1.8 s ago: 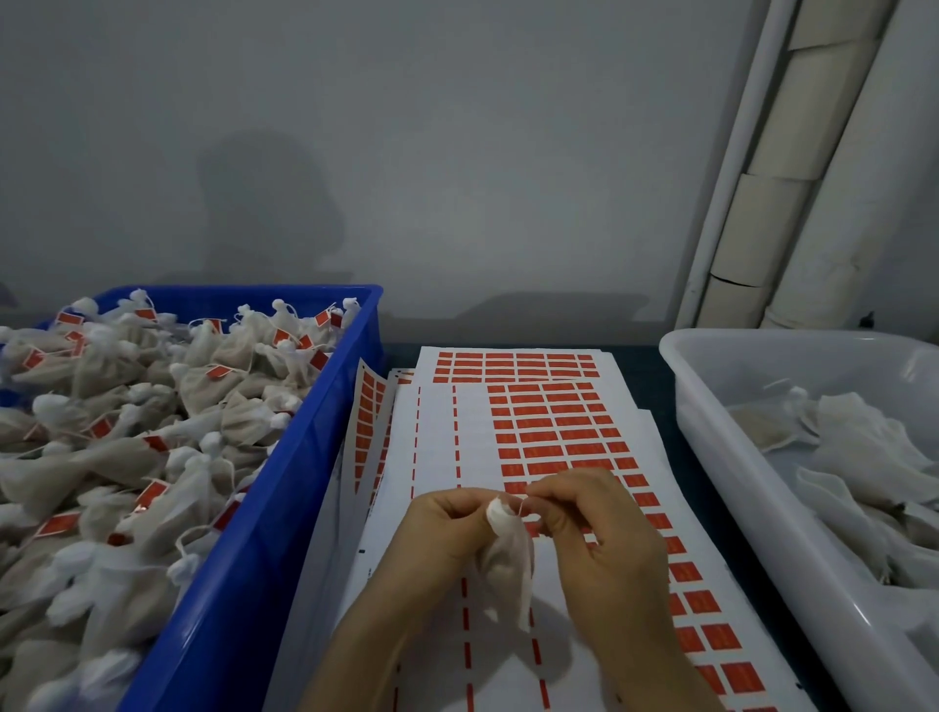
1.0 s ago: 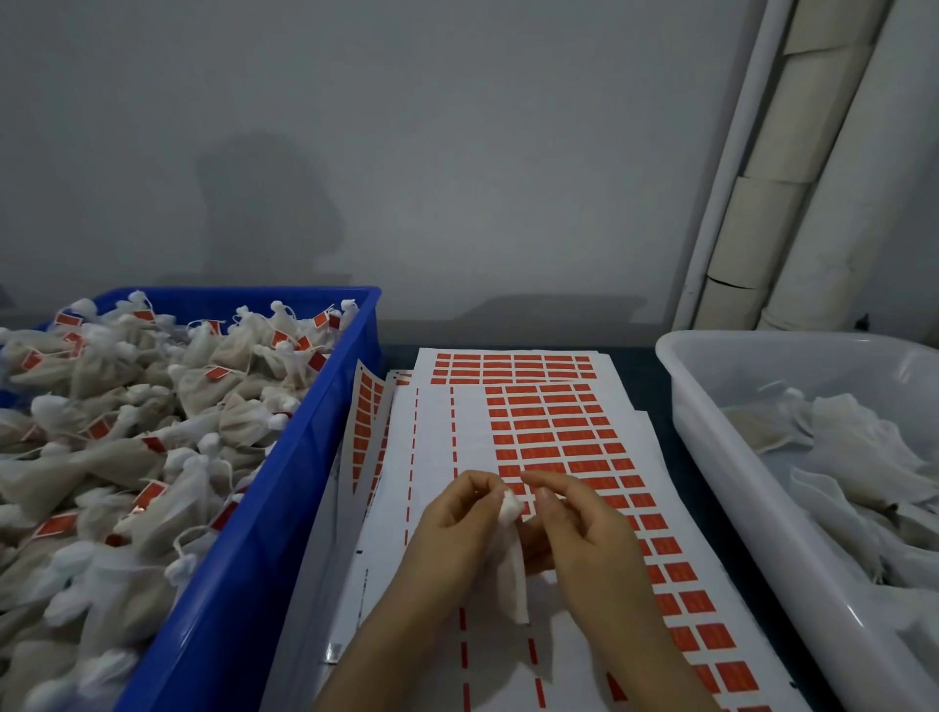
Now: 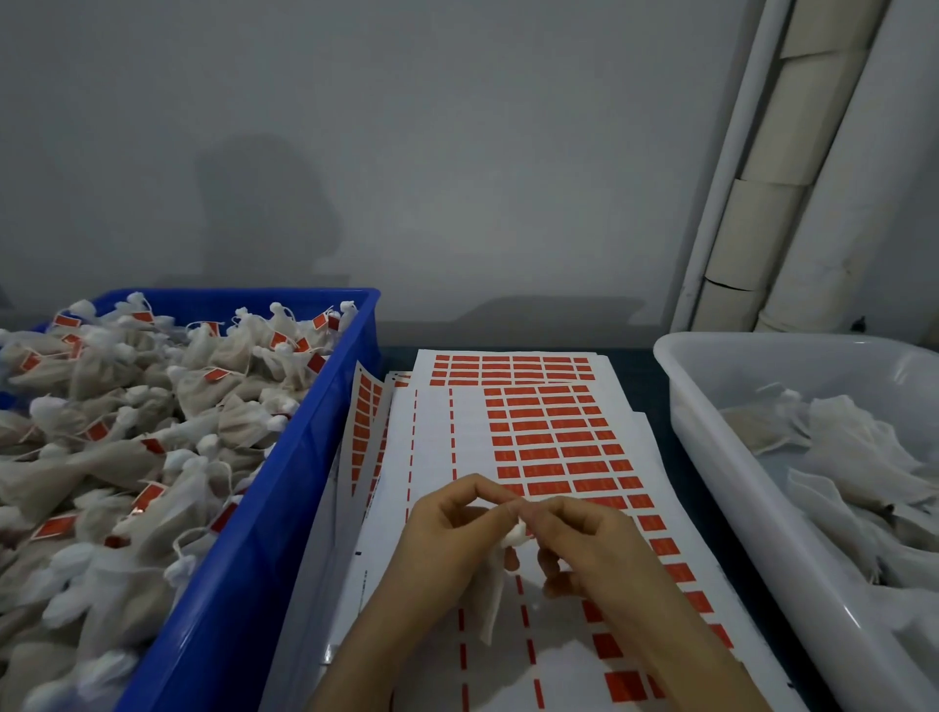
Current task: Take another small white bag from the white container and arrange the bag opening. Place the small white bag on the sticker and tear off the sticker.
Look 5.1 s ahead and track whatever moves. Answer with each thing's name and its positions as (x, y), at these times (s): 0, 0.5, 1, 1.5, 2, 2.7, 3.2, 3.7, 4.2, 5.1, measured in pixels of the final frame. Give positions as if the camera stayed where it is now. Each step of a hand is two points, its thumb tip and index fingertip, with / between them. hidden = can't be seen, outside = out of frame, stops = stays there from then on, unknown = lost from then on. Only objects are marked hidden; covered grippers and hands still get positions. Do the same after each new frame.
small white drawstring bag: (491, 577) (507, 580) (515, 580) (513, 586) (515, 569) (525, 556) (512, 552) (509, 557) (511, 623) (473, 617)
left hand: (516, 490)/(526, 500) (523, 499)/(530, 514) (517, 498)/(527, 496) (530, 506)/(536, 515) (508, 489)/(528, 504) (550, 510)/(542, 477) (531, 499)/(529, 462) (516, 498)/(518, 503) (530, 496)/(543, 528) (476, 500)/(483, 513)
right hand: (522, 501)/(514, 523) (528, 521)/(535, 532) (526, 505)/(517, 536) (535, 521)/(533, 536) (527, 495)/(513, 480) (556, 481)/(529, 486) (587, 461)/(581, 473) (578, 464)/(572, 476) (551, 475)/(536, 475) (485, 528)/(510, 482)

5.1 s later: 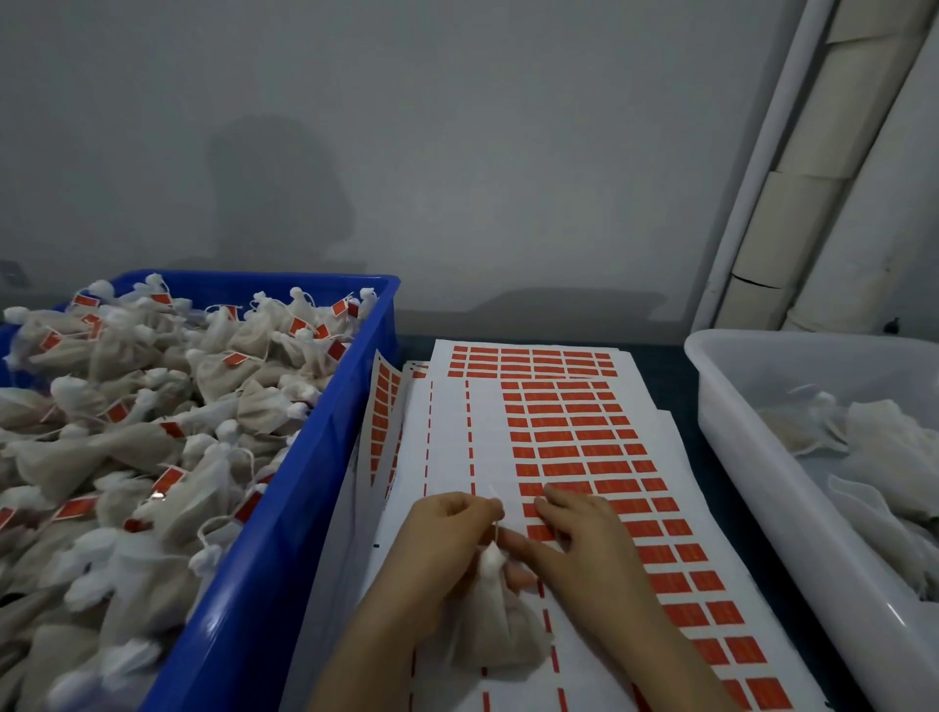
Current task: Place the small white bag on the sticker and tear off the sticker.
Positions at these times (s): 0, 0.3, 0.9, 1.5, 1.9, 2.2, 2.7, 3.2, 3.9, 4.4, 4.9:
small white drawstring bag: (497, 617) (497, 625) (499, 627) (498, 629) (498, 631) (498, 630) (497, 628) (508, 606) (517, 599) (520, 604) (525, 607)
red sticker: (540, 531) (540, 531) hidden hidden hidden hidden (543, 544) (595, 481) (588, 474) (560, 486) (563, 485)
left hand: (501, 496)/(507, 510) (494, 497)/(497, 506) (497, 503)/(500, 515) (495, 505)/(499, 519) (495, 506)/(499, 518) (498, 508)/(499, 521) (518, 493)/(530, 503) (522, 477)/(539, 486) (540, 485)/(557, 484) (549, 494)/(563, 486) (556, 500)/(572, 489)
right hand: (508, 526)/(534, 479) (517, 541)/(533, 496) (523, 542)/(515, 510) (523, 543)/(517, 509) (517, 561)/(527, 513) (523, 547)/(525, 519) (540, 518)/(539, 517) (613, 469)/(596, 493) (602, 482)/(582, 461) (578, 499)/(573, 456) (575, 497)/(569, 461)

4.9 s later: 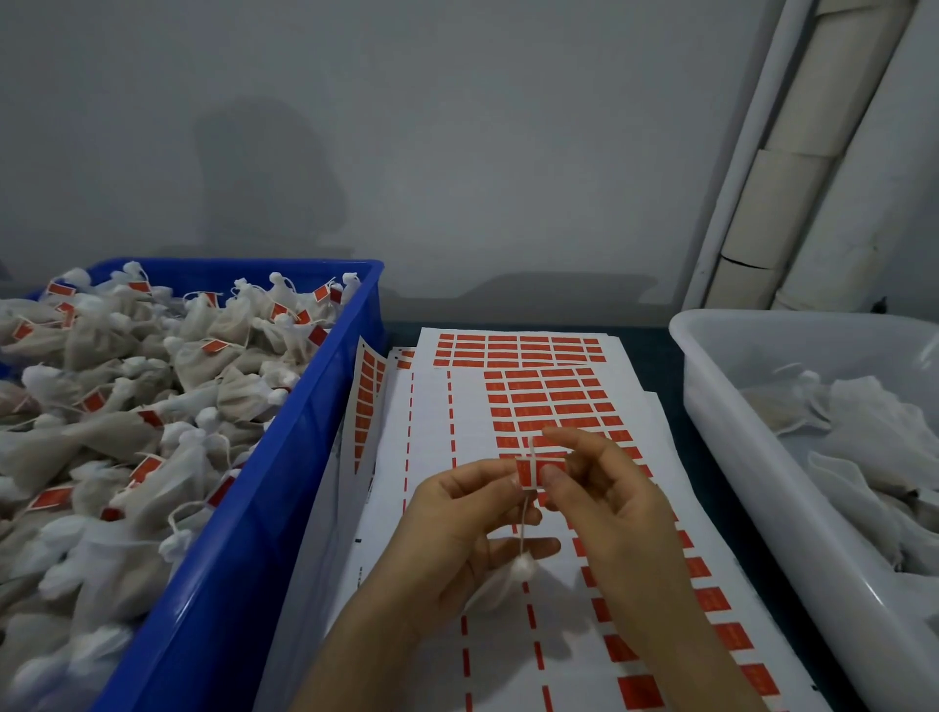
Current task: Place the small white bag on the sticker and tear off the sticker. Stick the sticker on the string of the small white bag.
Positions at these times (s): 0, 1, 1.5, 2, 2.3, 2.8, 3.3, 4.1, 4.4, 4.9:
small white drawstring bag: (502, 584) (499, 576) (503, 558) (497, 558) (491, 559) stops
left hand: (533, 478)/(551, 467) (545, 475)/(552, 468) (541, 486)/(540, 450) (521, 462)/(526, 450) (510, 454)/(525, 446) (512, 452)/(525, 444) (512, 455)/(526, 451) stops
right hand: (550, 474)/(545, 439) (552, 473)/(546, 471) (555, 470)/(552, 468) (528, 473)/(559, 426) (538, 479)/(560, 432) (539, 475)/(574, 434) (536, 473)/(575, 436) (548, 470)/(545, 467) (536, 476)/(533, 470) (545, 464)/(542, 471)

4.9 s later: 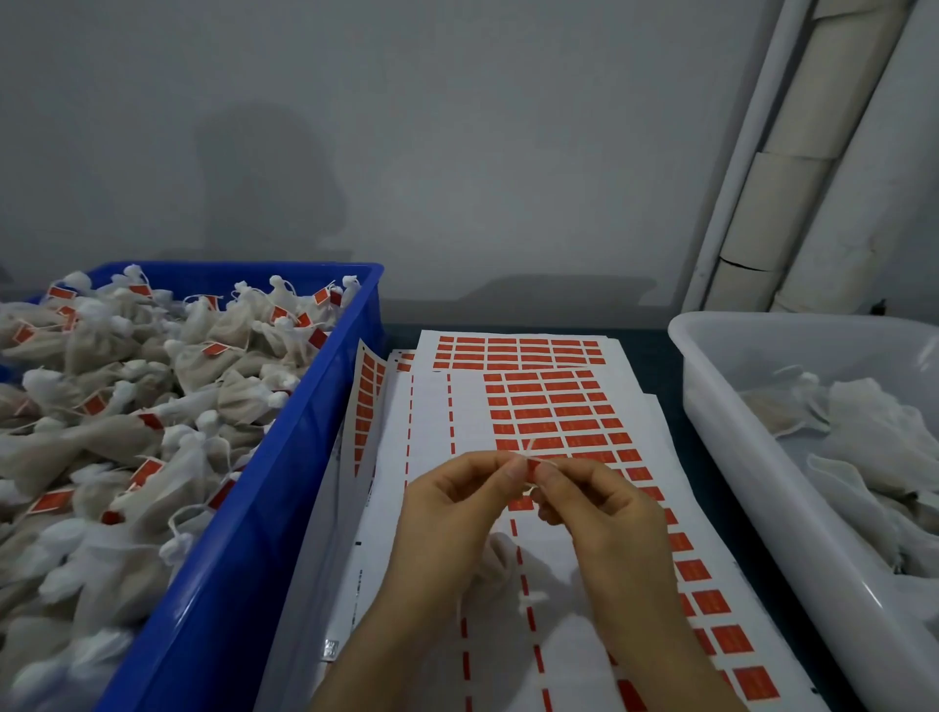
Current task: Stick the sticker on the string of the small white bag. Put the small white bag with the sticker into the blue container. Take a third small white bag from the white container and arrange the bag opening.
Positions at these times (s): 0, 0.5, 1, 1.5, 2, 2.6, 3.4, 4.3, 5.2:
small white drawstring bag: (491, 570) (558, 566) (531, 499) (378, 390) (216, 425) (241, 424) stops
red sticker: (531, 470) (594, 456) (568, 460) (274, 406) (262, 428) (251, 449) stops
small white drawstring bag: (850, 504) (850, 504) (850, 504) (850, 504) (850, 504) (850, 504) (852, 488) (518, 486) (504, 507)
left hand: (513, 453)/(532, 456) (560, 531)/(560, 513) (520, 470)/(540, 475) (346, 392)/(356, 380) (275, 409)/(210, 363) (543, 495)/(553, 470) (552, 544)/(546, 491) (521, 459)/(525, 450) (541, 477)/(529, 459)
right hand: (544, 467)/(541, 474) (599, 441)/(574, 456) (578, 445)/(560, 446) (543, 465)/(533, 464) (542, 472)/(532, 468) (609, 427)/(596, 431) (888, 482)/(884, 513) (533, 427)/(520, 418) (533, 467)/(543, 475)

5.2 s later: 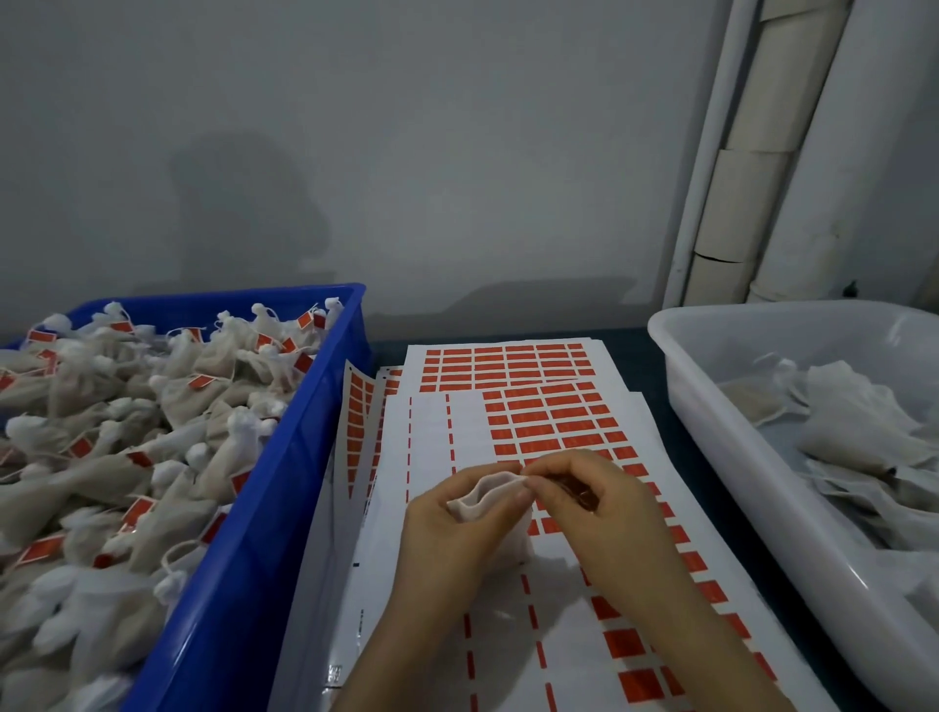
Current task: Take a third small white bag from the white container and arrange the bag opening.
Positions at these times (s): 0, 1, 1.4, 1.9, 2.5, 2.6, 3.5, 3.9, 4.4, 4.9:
small white drawstring bag: (496, 517) (491, 517) (466, 500) (474, 509) (476, 511) (474, 510) (497, 515) (475, 534) (490, 526) (492, 514)
left hand: (530, 484)/(518, 468) (514, 481)/(508, 469) (504, 476)/(499, 470) (512, 475)/(525, 477) (510, 475)/(523, 475) (513, 476)/(523, 477) (478, 458)/(524, 521) (487, 485)/(480, 523) (498, 515)/(495, 488) (495, 481)/(468, 468)
right hand: (522, 475)/(531, 482) (555, 460)/(565, 467) (551, 464)/(561, 463) (514, 491)/(517, 436) (506, 494)/(504, 489) (518, 485)/(520, 497) (488, 517)/(480, 515) (482, 541)/(480, 537) (486, 537)/(485, 512) (490, 520)/(495, 499)

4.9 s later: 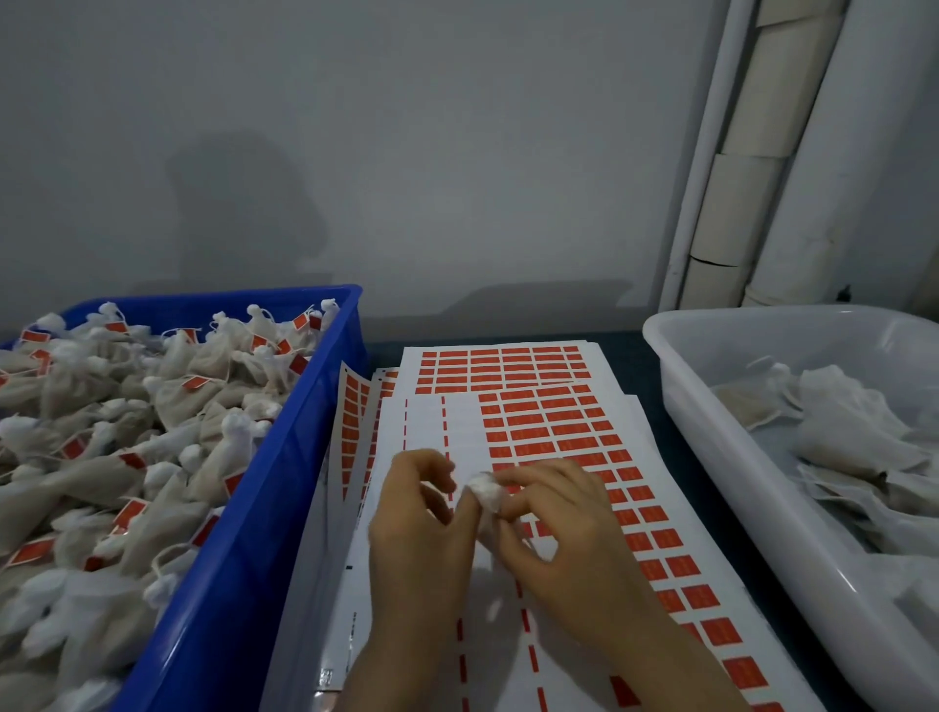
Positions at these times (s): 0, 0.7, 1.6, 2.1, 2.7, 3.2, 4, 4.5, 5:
small white drawstring bag: (486, 517) (482, 528) (484, 524) (495, 536) (517, 560) (497, 556) (493, 572) (493, 566) (500, 556)
left hand: (489, 483)/(462, 470) (484, 487)/(474, 498) (488, 473)/(502, 465) (479, 479)/(506, 505) (514, 497)/(527, 498) (485, 476)/(507, 487) (496, 494)/(512, 494) (494, 484)/(515, 487) (511, 486)/(532, 483)
right hand: (484, 523)/(488, 502) (468, 534)/(472, 524) (479, 523)/(484, 511) (496, 497)/(499, 491) (519, 501)/(514, 487) (499, 496)/(496, 475) (502, 489)/(504, 515) (521, 489)/(517, 519) (544, 490)/(530, 520)

